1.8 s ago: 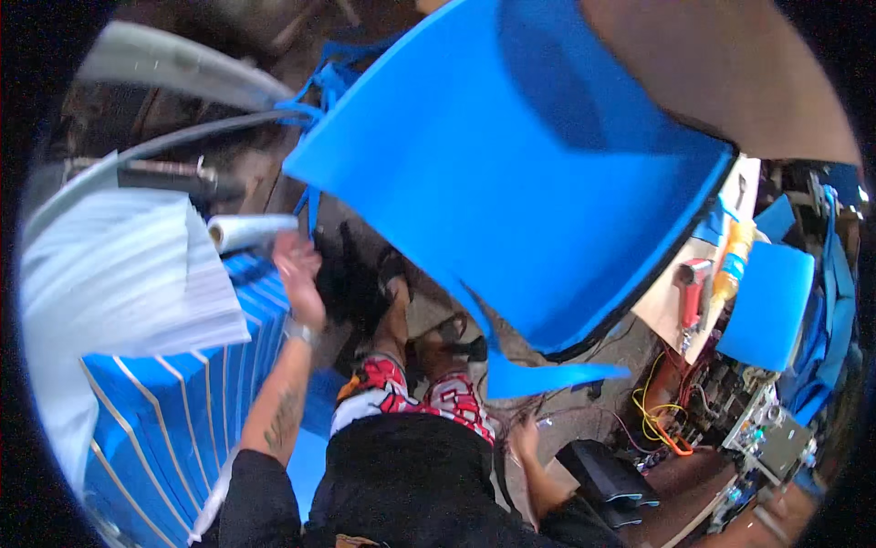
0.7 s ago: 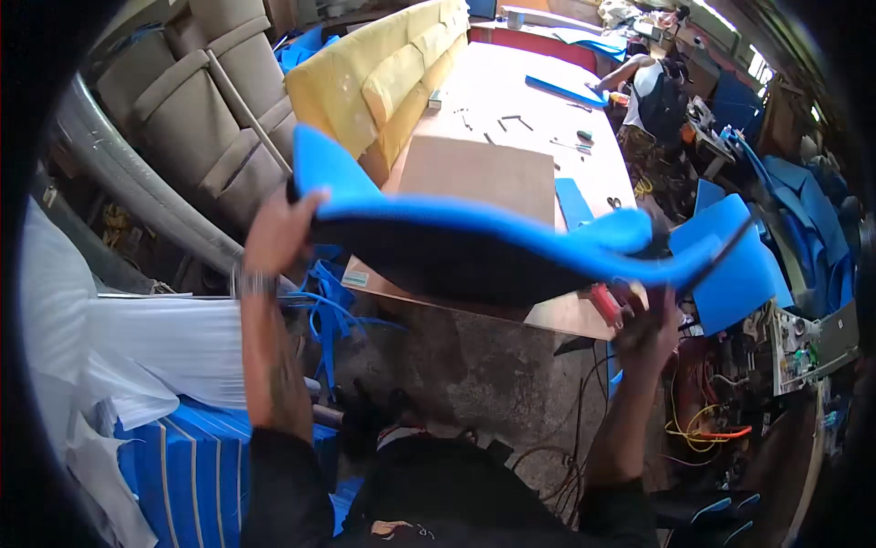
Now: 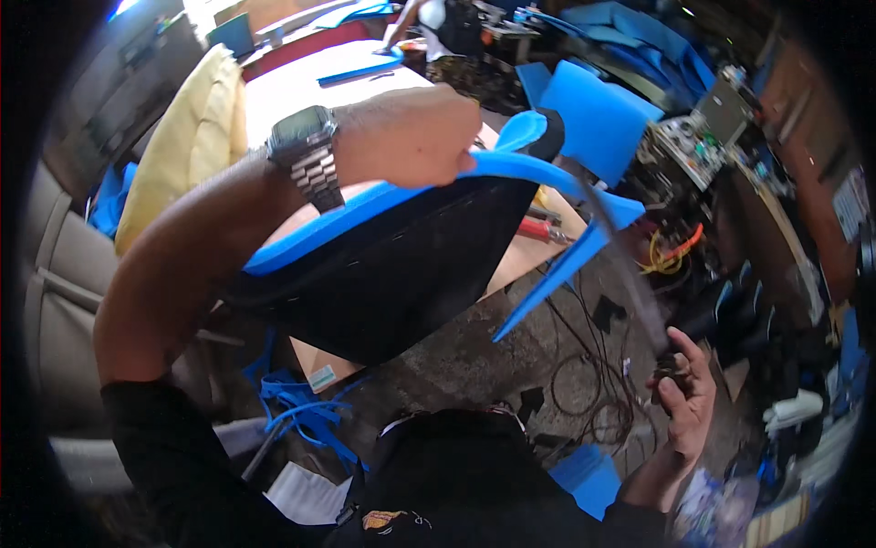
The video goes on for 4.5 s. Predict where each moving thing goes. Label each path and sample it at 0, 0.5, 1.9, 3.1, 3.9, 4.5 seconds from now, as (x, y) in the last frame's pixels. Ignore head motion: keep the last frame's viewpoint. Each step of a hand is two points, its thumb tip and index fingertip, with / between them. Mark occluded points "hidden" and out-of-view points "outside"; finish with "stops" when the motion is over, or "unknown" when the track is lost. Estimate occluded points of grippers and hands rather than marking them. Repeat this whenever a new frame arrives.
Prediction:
plywood chair shell with blue foam padding: (390, 260) (384, 260) (365, 287) (306, 295) (312, 293) (286, 296)
long blue foam edge strip: (513, 164) (510, 147) (523, 214) (342, 291) (346, 279) (318, 281)
long knife with wrapped handle: (632, 281) (525, 248) (327, 353) (182, 398) (164, 357) (154, 325)
left hand: (469, 170)/(441, 156) (477, 151)/(444, 146) (469, 154)/(407, 189) (232, 276)/(256, 244) (232, 257)/(253, 241) (211, 275)/(246, 246)
right hand: (669, 376)/(678, 342) (591, 335)/(588, 287) (321, 476)/(326, 413) (165, 464)/(176, 452) (156, 416)/(165, 397) (137, 382)/(140, 363)

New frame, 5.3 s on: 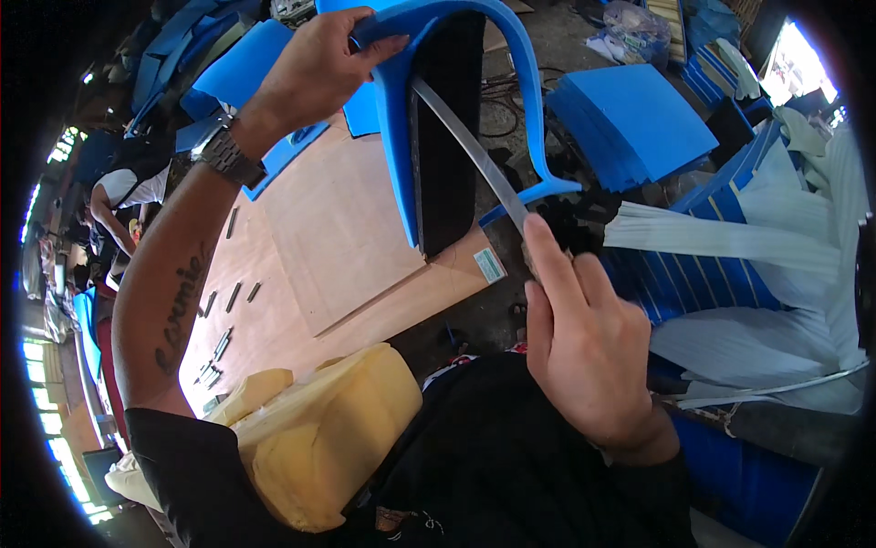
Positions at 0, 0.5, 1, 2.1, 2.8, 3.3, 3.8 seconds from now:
plywood chair shell with blue foam padding: (435, 130) (441, 98) (435, 118) (432, 142) (425, 146) (442, 152) (447, 154)
long blue foam edge strip: (431, 8) (401, 12) (386, 43) (400, 119) (398, 132) hidden hidden
long knife with wrapped handle: (490, 171) (423, 131) (419, 172) (421, 206) (437, 273) (439, 283) (441, 294)
left hand: (390, 45)/(373, 29) (384, 46)/(378, 36) (383, 52)/(379, 35) (406, 30)/(396, 25) (410, 38)/(398, 15) unknown
right hand: (534, 279)/(531, 212) (430, 169)/(438, 166) (422, 210)/(428, 209) (419, 236)/(421, 236) (440, 293)/(441, 293) (443, 302)/(446, 305) (449, 321)/(454, 325)

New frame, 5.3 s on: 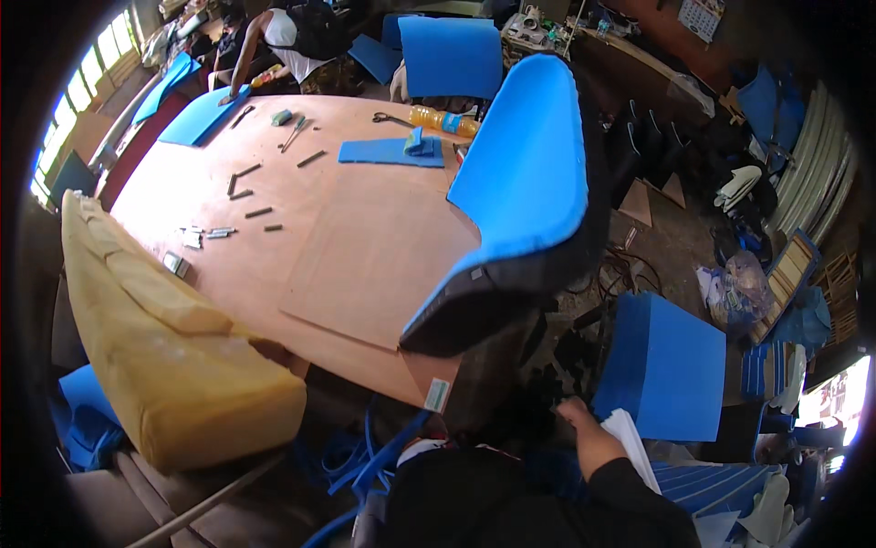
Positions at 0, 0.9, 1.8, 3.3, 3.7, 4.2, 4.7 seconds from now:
plywood chair shell with blue foam padding: (500, 226) (486, 273) (532, 283) (477, 253) (434, 258) (350, 252) (390, 147)
long blue foam edge strip: (376, 473) hidden hidden (450, 435) (450, 435) hidden hidden
long knife with wrapped handle: hidden hidden hidden hidden hidden (517, 133) (477, 76)
left hand: (354, 501)/(348, 495) (597, 271)/(520, 272) (700, 380)/(691, 377) (603, 360)/(596, 372) (524, 382)/(502, 406) (449, 383)/(426, 400) (508, 173)/(491, 173)
right hand: (563, 410)/(567, 412) (559, 121)/(551, 121) (567, 217)/(558, 223) (576, 242)/(567, 247) (564, 239)/(556, 242) (499, 202)/(494, 191) (452, 134)/(451, 116)

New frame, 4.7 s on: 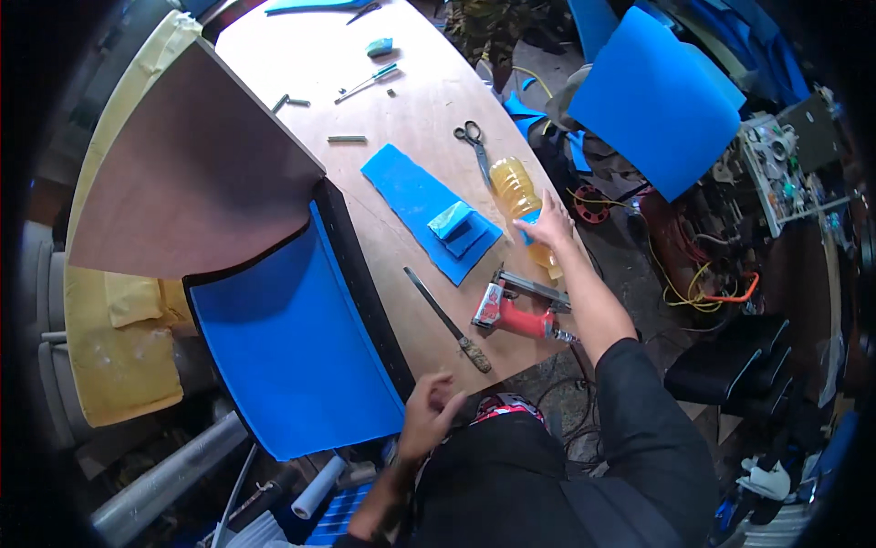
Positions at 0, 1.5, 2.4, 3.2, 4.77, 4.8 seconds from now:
plastic bottle of yellow glue: (526, 212) (195, 366) (206, 366) (184, 418) (192, 354) (194, 356)
folded blue foam glue pad: (456, 226) (455, 206) (339, 318) (293, 418) (294, 347) (298, 350)
left hand: (455, 396)/(442, 374) (152, 410)/(157, 359) (158, 393)/(161, 352) (144, 432)/(147, 399) (156, 367)/(158, 344) (161, 369)/(162, 347)
right hand: (520, 224)/(548, 194) (455, 195)/(457, 200) (348, 317)/(333, 291) (313, 404)/(298, 376) (310, 343)/(293, 328) (314, 347)/(295, 330)

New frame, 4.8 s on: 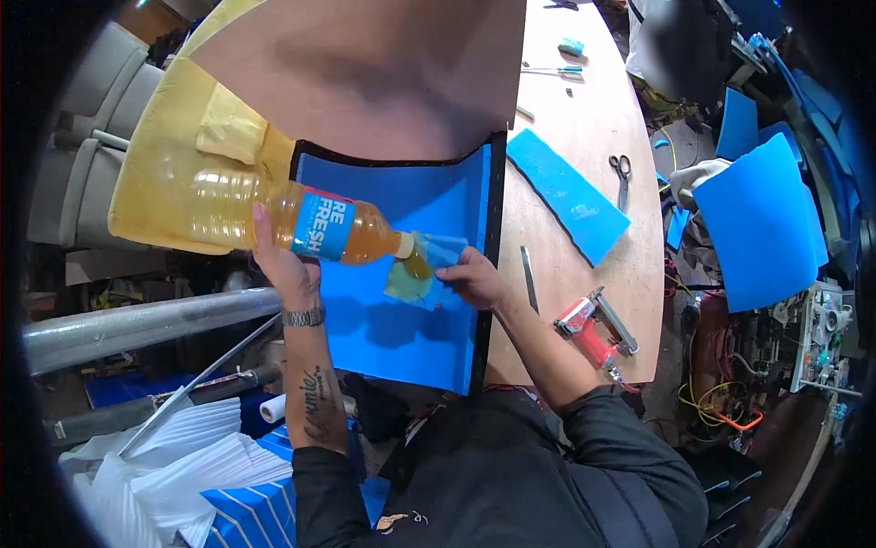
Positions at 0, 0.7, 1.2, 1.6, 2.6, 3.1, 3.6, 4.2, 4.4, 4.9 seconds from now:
plastic bottle of yellow glue: (301, 219) (316, 305) (317, 316) (277, 333) (289, 360) (256, 427) (328, 441) (292, 379) (298, 361) (311, 329)
folded blue foam glue pad: (424, 270) (474, 233) (482, 294) (504, 320) (518, 402) (505, 417) (448, 423) (400, 416) (399, 412) (455, 384)
left hand: (254, 213)/(265, 193) (273, 322)/(290, 297) (272, 333)/(293, 302) (241, 343)/(261, 313) (256, 354)/(277, 338) (239, 454)/(239, 377) (333, 438)/(317, 448) (248, 374)/(262, 337) (257, 353)/(277, 320) (286, 330)/(292, 305)
right hand: (437, 274)/(420, 249) (494, 224)/(475, 215) (501, 283)/(486, 269) (521, 315)/(506, 302) (531, 406)/(525, 383) (511, 428)/(514, 407) (458, 433)/(454, 410) (413, 426)/(412, 399) (413, 422)/(413, 396) (463, 393)/(458, 357)

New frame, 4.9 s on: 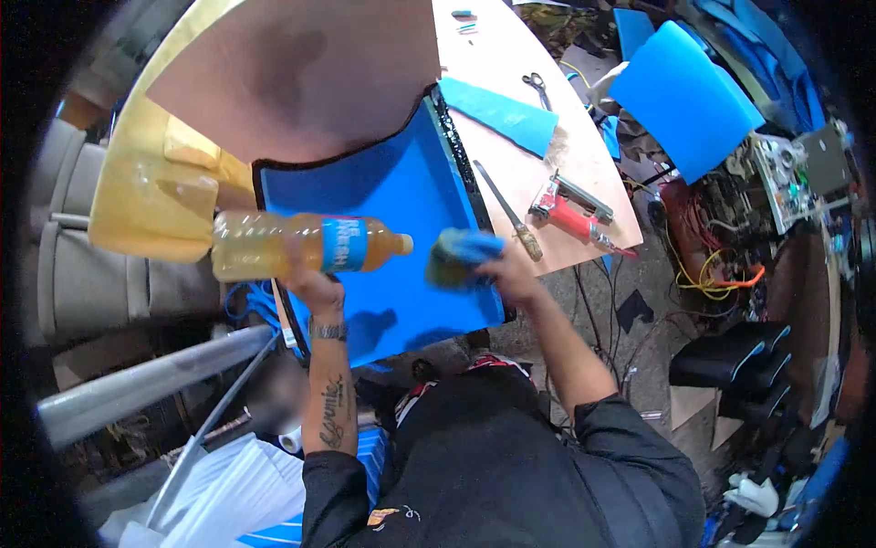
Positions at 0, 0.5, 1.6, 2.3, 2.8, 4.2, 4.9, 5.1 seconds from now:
plastic bottle of yellow glue: (308, 245) (297, 319) (316, 337) (313, 317) (367, 294) (308, 334) (286, 297) (296, 287)
folded blue foam glue pad: (463, 259) (486, 290) (494, 251) (509, 363) (459, 351) (500, 267) (521, 325) (478, 344)
left hand: (283, 247)/(285, 231) (252, 337)/(266, 306) (266, 352)/(283, 322) (268, 312)/(296, 281) (313, 274)/(363, 242) (256, 334)/(289, 308) (237, 281)/(277, 267) (249, 268)/(288, 253)
right hand: (473, 264)/(456, 230) (500, 280)/(487, 268) (506, 268)/(487, 255) (509, 373)/(508, 349) (468, 362)/(465, 332) (499, 288)/(490, 274) (510, 345)/(521, 322) (477, 357)/(487, 333)

